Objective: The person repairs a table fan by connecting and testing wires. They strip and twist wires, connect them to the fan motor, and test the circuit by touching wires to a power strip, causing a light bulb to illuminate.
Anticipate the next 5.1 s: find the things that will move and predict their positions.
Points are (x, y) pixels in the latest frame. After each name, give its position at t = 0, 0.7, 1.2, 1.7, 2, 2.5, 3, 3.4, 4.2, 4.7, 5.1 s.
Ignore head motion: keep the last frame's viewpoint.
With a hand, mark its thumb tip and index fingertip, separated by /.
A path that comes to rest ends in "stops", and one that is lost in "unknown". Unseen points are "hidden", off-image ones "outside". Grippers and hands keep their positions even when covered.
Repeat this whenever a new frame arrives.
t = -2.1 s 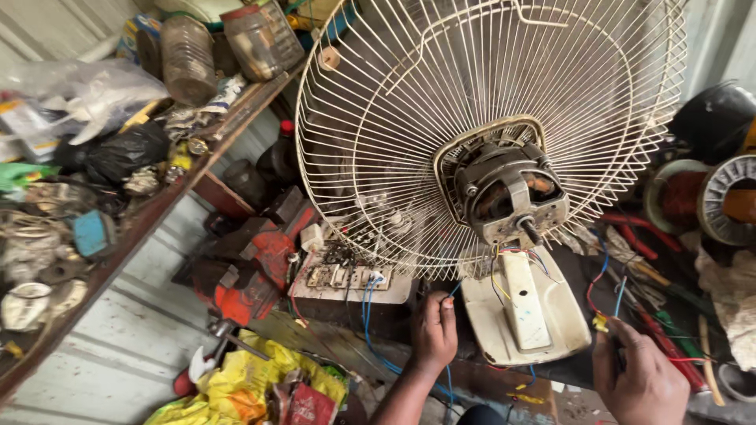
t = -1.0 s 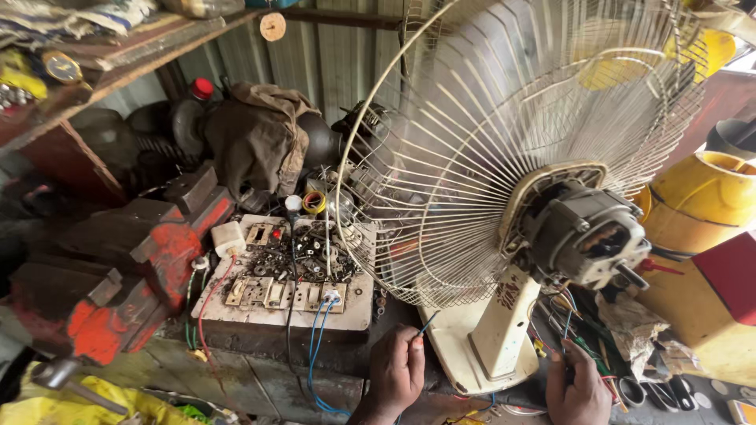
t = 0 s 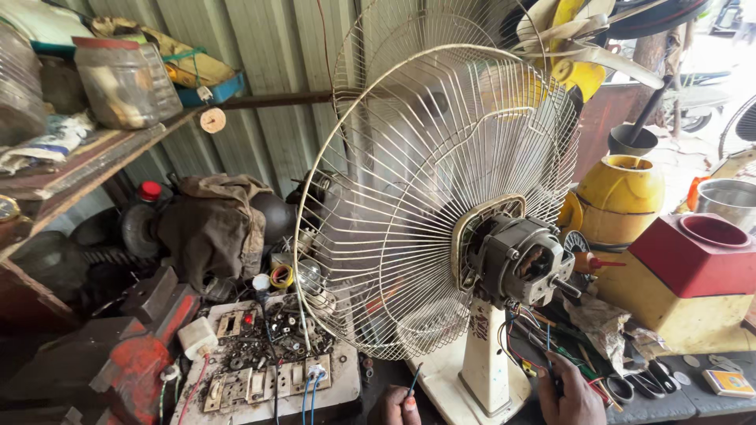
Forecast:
blue test wire: (413, 381) (411, 384) (414, 387) (414, 386) (415, 386) (417, 384) (415, 382) (417, 382) (429, 384) stops
left hand: (408, 393)/(408, 394) (414, 386)/(412, 392) (415, 391)/(410, 386) (414, 391)/(409, 388) (412, 393)/(409, 390) (411, 394)/(410, 395) (411, 395)/(410, 394) (413, 395)/(413, 392) (427, 398)/(425, 397) stops

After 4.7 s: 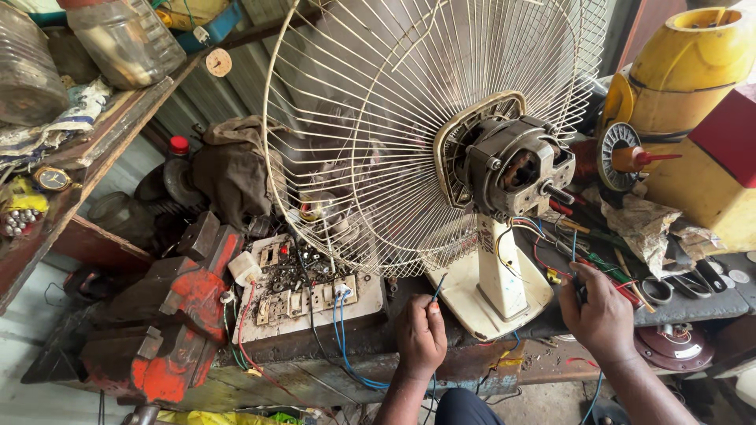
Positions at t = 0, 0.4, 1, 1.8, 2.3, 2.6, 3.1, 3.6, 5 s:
blue test wire: (437, 292) (435, 292) (436, 291) (438, 291) (438, 298) (479, 313) (503, 294) (497, 299) (483, 302)
blue test wire: (574, 248) (572, 248) (573, 247) (575, 248) (575, 250) (599, 268) (555, 341) (519, 296) (554, 276)
left hand: (435, 304)/(434, 303) (433, 304)/(434, 303) (435, 304)/(435, 302) (435, 303)/(436, 302) (436, 312)/(436, 307) (469, 326)/(469, 325) (493, 312)/(493, 312) (487, 318)/(487, 320) (472, 322)/(474, 324)
right hand: (565, 283)/(576, 266) (562, 281)/(574, 266) (563, 281)/(573, 266) (565, 281)/(576, 266) (571, 282)/(583, 266) (600, 309)/(616, 290) (560, 347)/(572, 326) (524, 340)/(531, 318) (556, 321)/(570, 302)

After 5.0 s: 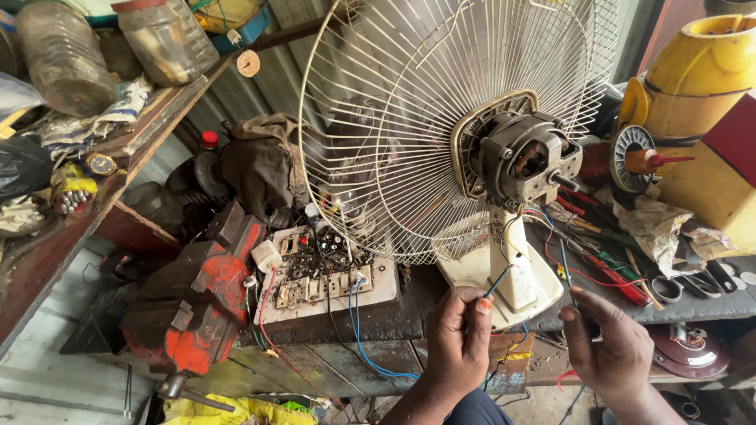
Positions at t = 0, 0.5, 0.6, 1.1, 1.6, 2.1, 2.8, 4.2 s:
blue test wire: (495, 283) (498, 280) (497, 279) (480, 287) (434, 338) (382, 342) outside outside
blue test wire: (566, 267) (563, 256) (562, 256) (560, 261) (479, 300) (386, 345) outside outside
left hand: (484, 301)/(485, 304) (485, 300)/(488, 301) (485, 299)/(487, 300) (485, 299)/(485, 301) (450, 353)/(451, 352) (400, 365)/(407, 358) outside outside
right hand: (566, 310)/(581, 292) (563, 299)/(576, 278) (562, 298)/(575, 279) (574, 306)/(585, 293) (515, 367)/(510, 351) (442, 380)/(437, 363) (402, 377)/(385, 398) outside

